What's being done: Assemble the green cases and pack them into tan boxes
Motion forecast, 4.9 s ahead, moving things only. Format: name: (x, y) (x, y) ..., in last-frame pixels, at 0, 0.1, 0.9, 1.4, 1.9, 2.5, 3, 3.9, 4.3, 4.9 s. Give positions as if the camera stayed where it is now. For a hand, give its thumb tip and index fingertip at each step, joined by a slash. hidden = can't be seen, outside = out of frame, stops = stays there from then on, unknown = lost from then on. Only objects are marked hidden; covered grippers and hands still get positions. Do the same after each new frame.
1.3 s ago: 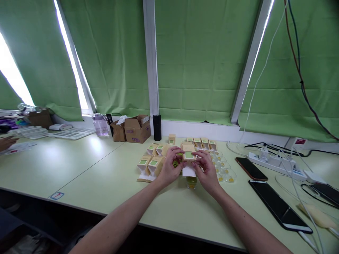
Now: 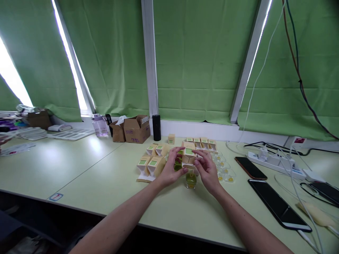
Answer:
tan box with green label: (189, 156) (188, 155) (186, 155) (186, 155) (187, 155) (186, 154) (188, 148) (182, 152) (179, 155) (181, 177)
left hand: (189, 169)/(184, 149) (187, 167)/(184, 149) (184, 162)/(181, 151) (186, 162)/(184, 151) (186, 161)/(185, 152) (186, 160)/(185, 152) (183, 159)/(183, 148) (181, 159)/(173, 140) (175, 162)/(175, 142) (174, 181)/(181, 161)
right hand: (195, 160)/(193, 152) (195, 160)/(192, 152) (192, 163)/(189, 155) (191, 164)/(190, 155) (192, 162)/(190, 155) (192, 162)/(190, 155) (191, 164)/(189, 152) (196, 162)/(193, 156) (191, 178)/(190, 173) (196, 180)/(196, 176)

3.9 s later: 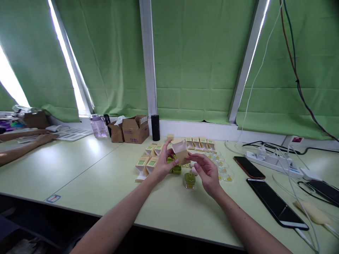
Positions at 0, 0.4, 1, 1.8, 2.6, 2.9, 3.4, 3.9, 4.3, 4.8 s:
tan box with green label: (181, 152) (178, 156) (180, 177) (180, 178) (181, 178) (181, 178) stops
green case with clear dome: (189, 180) (189, 180) (193, 180) (192, 180) (193, 179) (195, 168) (184, 162) (184, 164) (183, 168) (182, 172)
left hand: (179, 160)/(172, 141) (174, 162)/(173, 142) (173, 181)/(179, 161) (175, 172)/(182, 167) (172, 172)/(179, 157) stops
right hand: (195, 162)/(191, 156) (190, 178)/(189, 173) (195, 180)/(195, 176) (195, 181)/(194, 176) (196, 183)/(194, 176) (197, 172)/(196, 166) (189, 165)/(188, 157) (187, 167)/(185, 159) (186, 170)/(184, 163) (185, 177)/(184, 171)

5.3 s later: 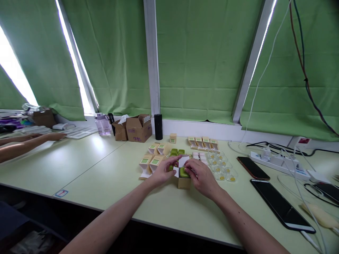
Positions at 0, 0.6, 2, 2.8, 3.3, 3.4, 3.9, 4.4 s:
left hand: (177, 173)/(184, 157) (176, 173)/(184, 158) (180, 170)/(182, 158) (184, 173)/(180, 160) stops
right hand: (187, 169)/(186, 172) (186, 172)/(184, 175) (193, 167)/(193, 162) (194, 170)/(192, 162) (190, 169)/(191, 162) (188, 168)/(191, 162) (186, 170)/(189, 164) (186, 171)/(189, 165)

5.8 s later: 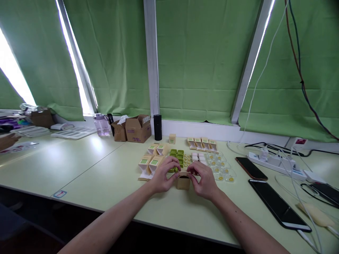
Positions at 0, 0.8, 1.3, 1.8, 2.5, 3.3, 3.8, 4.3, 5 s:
tan box with green label: (183, 181) (183, 179) (183, 179) (183, 179) (183, 178) (184, 178) (186, 177) (186, 177) (186, 159)
left hand: (180, 173)/(180, 172) (179, 177)/(179, 177) (179, 179)/(178, 182) (179, 177)/(179, 178) (175, 168)/(177, 171) (176, 172)/(178, 176) (173, 166)/(176, 170) (187, 180)/(190, 165) (183, 161)/(191, 151)
right hand: (189, 174)/(188, 175) (190, 178)/(190, 180) (191, 180)/(191, 183) (192, 181)/(190, 181) (195, 173)/(193, 170) (196, 174)/(193, 170) (198, 170)/(196, 168) (198, 169)/(196, 166) (197, 167)/(196, 163)

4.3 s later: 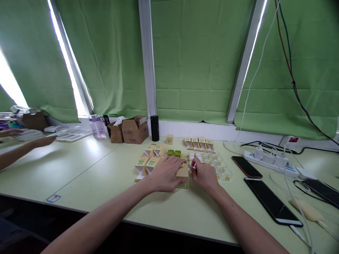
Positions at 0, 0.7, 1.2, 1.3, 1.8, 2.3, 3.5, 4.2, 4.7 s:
tan box with green label: (183, 177) (182, 159) (175, 138) (174, 138) (171, 143) (168, 142) stops
left hand: (184, 181)/(187, 165) (180, 162)/(187, 151) (171, 142)/(177, 134) (170, 143)/(175, 135) (168, 145)/(172, 139) (168, 148)/(171, 143) (171, 129)/(174, 130) (171, 167)/(172, 170) (173, 173)/(173, 176)
right hand: (194, 169)/(193, 167) (194, 167)/(193, 164) (192, 167)/(191, 164) (192, 167)/(191, 164) (191, 168)/(189, 164) (190, 168)/(188, 164) (188, 171)/(187, 170) (186, 179)/(185, 180) (186, 183)/(185, 183)

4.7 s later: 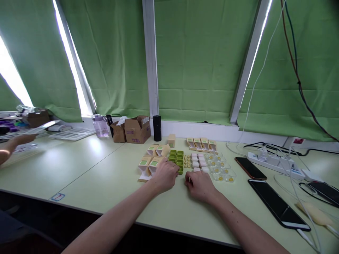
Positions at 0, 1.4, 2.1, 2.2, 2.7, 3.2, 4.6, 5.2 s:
green case shell: (180, 170) (188, 164) (188, 164) (188, 164) (186, 164) (186, 165) (187, 166) (178, 155)
left hand: (176, 173)/(176, 176) (182, 170)/(184, 164) (182, 168)/(186, 159) (182, 168)/(186, 159) (182, 167)/(182, 161) (181, 162)/(180, 168) (183, 170)/(188, 160) (177, 158)/(178, 149)
right hand: (189, 183)/(188, 183) (189, 169)/(188, 159) (189, 170)/(191, 158) (189, 171)/(192, 158) (190, 170)/(191, 157) (189, 170)/(184, 160) (189, 168)/(186, 163) (191, 174)/(186, 173)

